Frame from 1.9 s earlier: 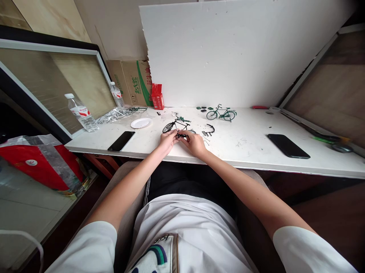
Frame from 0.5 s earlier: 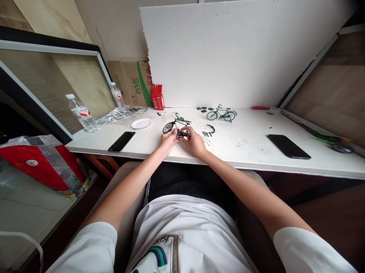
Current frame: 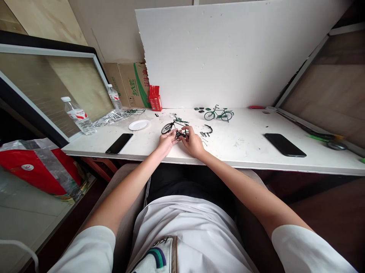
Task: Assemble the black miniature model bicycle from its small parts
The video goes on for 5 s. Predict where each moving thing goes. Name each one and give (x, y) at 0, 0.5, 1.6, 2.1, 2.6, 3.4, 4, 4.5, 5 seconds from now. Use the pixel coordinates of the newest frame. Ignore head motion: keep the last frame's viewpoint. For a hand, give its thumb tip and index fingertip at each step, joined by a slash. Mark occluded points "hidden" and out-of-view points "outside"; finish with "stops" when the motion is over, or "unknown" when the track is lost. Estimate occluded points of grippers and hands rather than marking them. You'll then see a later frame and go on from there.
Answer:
left hand: (177, 132)/(178, 130) (177, 131)/(177, 129) (172, 131)/(171, 129) stops
right hand: (182, 137)/(182, 130) (189, 132)/(186, 135) (183, 132)/(181, 132) (182, 134)/(180, 133) (181, 135)/(177, 135) (181, 136)/(178, 135) (181, 136)/(178, 136) (181, 136)/(179, 136) (192, 126)/(188, 127)

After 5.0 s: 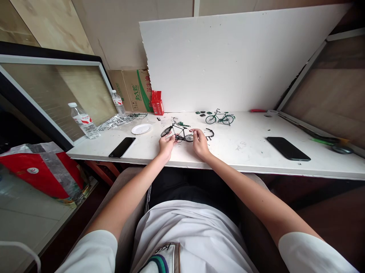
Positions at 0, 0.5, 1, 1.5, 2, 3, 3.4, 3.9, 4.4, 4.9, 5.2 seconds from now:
right hand: (193, 130)/(190, 131) (185, 135)/(184, 138) (185, 134)/(185, 139) (186, 134)/(185, 138) stops

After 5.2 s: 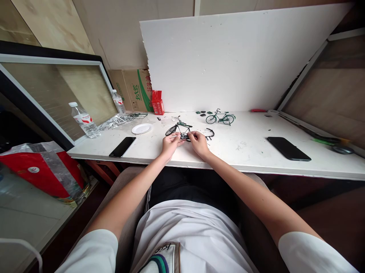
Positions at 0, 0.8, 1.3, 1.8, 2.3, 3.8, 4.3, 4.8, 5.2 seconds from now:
small black screwdriver: hidden hidden (194, 131) (187, 139) (187, 140) (186, 140) stops
right hand: (188, 132)/(187, 136) (189, 132)/(187, 136) (191, 130)/(189, 133) (187, 139)/(182, 137) (186, 140)/(183, 138) (184, 141)/(183, 140) (186, 142)/(183, 141) stops

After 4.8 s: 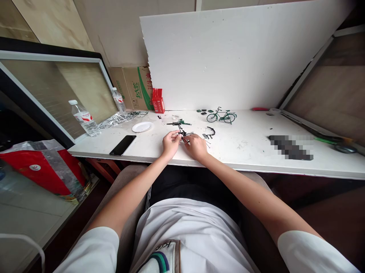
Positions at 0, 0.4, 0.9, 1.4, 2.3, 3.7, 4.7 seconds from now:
small black screwdriver: (186, 140) (186, 140) (185, 141) (185, 142) (184, 142) (183, 144) (184, 147)
right hand: (187, 141)/(184, 142) (187, 142)/(185, 142) (184, 143)/(184, 140) (183, 144)/(183, 141) (182, 143)/(183, 141) stops

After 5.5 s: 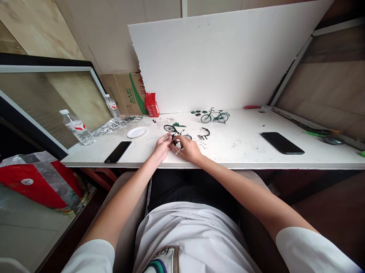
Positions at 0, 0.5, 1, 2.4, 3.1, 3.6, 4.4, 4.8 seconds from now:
black miniature bicycle frame with front wheel: (174, 135) (174, 134) (176, 134) (176, 134) (175, 133) (168, 133) (155, 139) (157, 142)
small black screwdriver: (179, 151) (179, 148) (179, 146) (178, 148) (178, 148) (210, 115) (221, 139) (226, 139)
left hand: (173, 136)/(172, 133) (174, 138)/(171, 132) (176, 141)/(174, 133) (176, 142)/(175, 132) (175, 138)/(172, 132) (174, 136)/(169, 132) (167, 142)/(162, 138) (167, 147)/(163, 143)
right hand: (173, 146)/(174, 140) (176, 145)/(178, 136) (176, 144)/(179, 131) (175, 145)/(177, 136) (174, 146)/(177, 135) (206, 117)/(203, 122) (224, 139)/(223, 141) (187, 150)/(190, 143)

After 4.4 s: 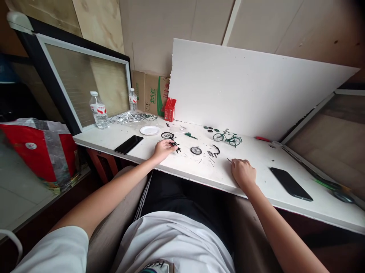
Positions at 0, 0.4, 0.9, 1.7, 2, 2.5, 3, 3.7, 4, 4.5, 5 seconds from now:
black miniature bicycle frame with front wheel: (172, 142) (172, 146) (177, 146) stops
miniature spoked bicycle wheel: (196, 150) (196, 150) (196, 150) (196, 150) (196, 150) (196, 150) (196, 151) (195, 153) (196, 150) (200, 156) (201, 161)
left hand: (179, 147)/(174, 142) (177, 152)/(174, 147) (176, 151)/(169, 142) (197, 150)/(200, 149) (194, 146)/(197, 149) (198, 147)/(199, 148) unknown
right hand: (233, 162)/(231, 163) (196, 162)/(199, 156) (199, 176)/(200, 165) (199, 176)/(199, 169) (199, 176)/(198, 171) (200, 175)/(202, 163) (200, 176)/(199, 164) (200, 176)/(196, 171) (199, 176)/(197, 171) (206, 168)/(211, 156) (206, 159)/(204, 165)

